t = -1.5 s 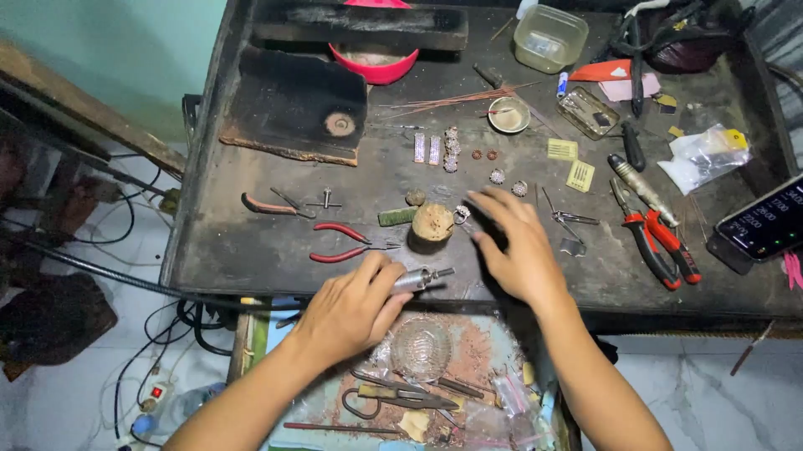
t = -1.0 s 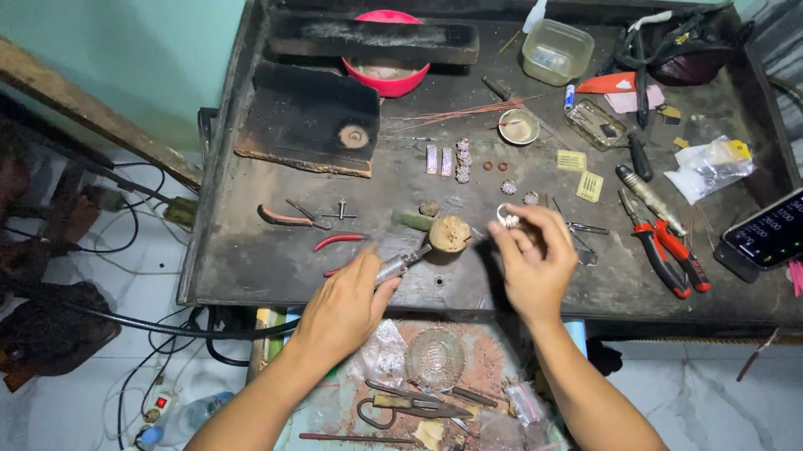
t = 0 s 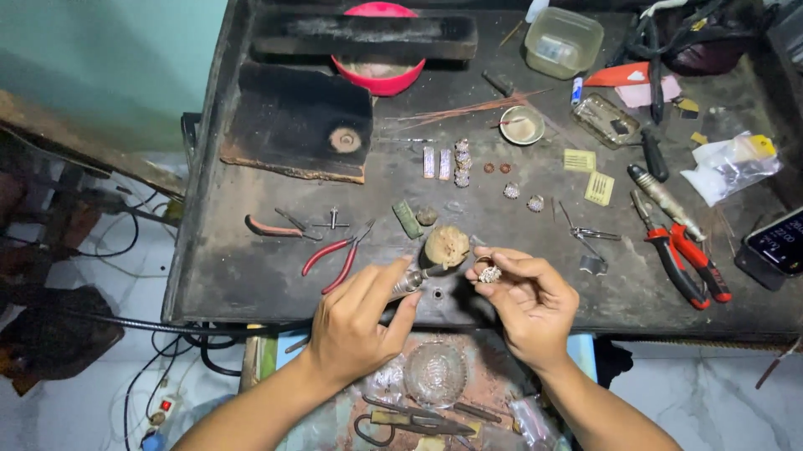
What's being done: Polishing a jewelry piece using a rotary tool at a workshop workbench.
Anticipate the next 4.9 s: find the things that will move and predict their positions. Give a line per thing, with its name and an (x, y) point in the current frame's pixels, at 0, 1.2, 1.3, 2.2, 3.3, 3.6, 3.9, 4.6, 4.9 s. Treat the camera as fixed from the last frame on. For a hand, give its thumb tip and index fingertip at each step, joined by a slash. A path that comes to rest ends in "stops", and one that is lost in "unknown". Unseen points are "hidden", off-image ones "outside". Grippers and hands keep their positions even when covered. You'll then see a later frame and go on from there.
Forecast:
jeweled cluster ring: (487, 271) (458, 269) stops
left hand: (415, 293)/(407, 262) (420, 294)/(415, 269) (420, 292)/(415, 267) (417, 294)/(412, 266) (416, 294)/(410, 273) stops
right hand: (482, 286)/(496, 265) (454, 278)/(468, 273) (453, 279)/(468, 274) (458, 280)/(469, 272) (459, 276)/(465, 264) stops

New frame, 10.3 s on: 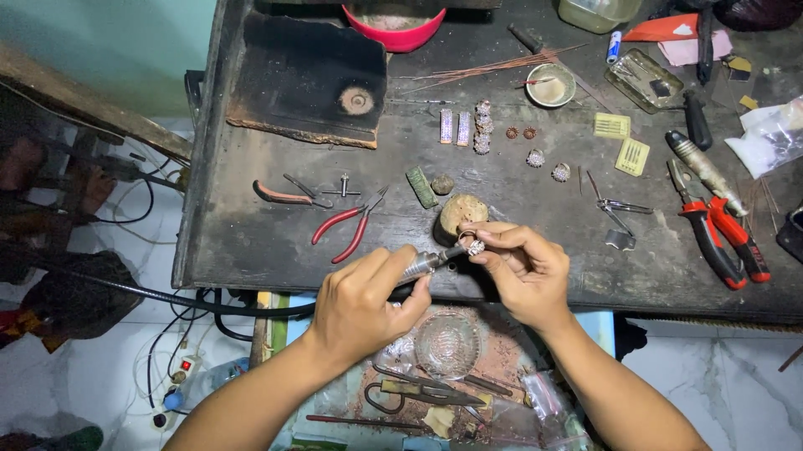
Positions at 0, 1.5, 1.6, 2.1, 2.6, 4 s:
silver rotary tool handpiece: (418, 264) (422, 267) (421, 264) (422, 266) (421, 261) (408, 248)
left hand: (424, 275)/(415, 258) (427, 278)/(417, 259) (424, 276)/(415, 256) (426, 275)/(417, 256) (425, 272)/(416, 253) (412, 260)/(405, 237)

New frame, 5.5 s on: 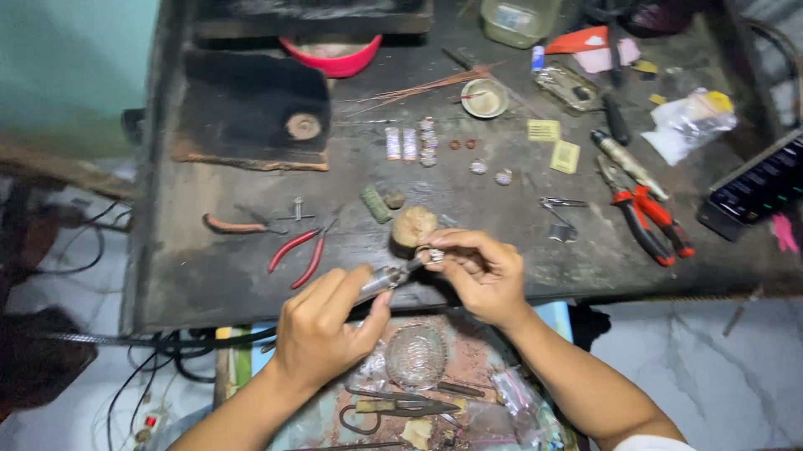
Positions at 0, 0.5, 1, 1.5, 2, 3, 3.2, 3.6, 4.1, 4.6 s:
silver rotary tool handpiece: (380, 281) (379, 278) (366, 273) (379, 284) (376, 279) (372, 274) (377, 279) (379, 280) (382, 282) (376, 278)

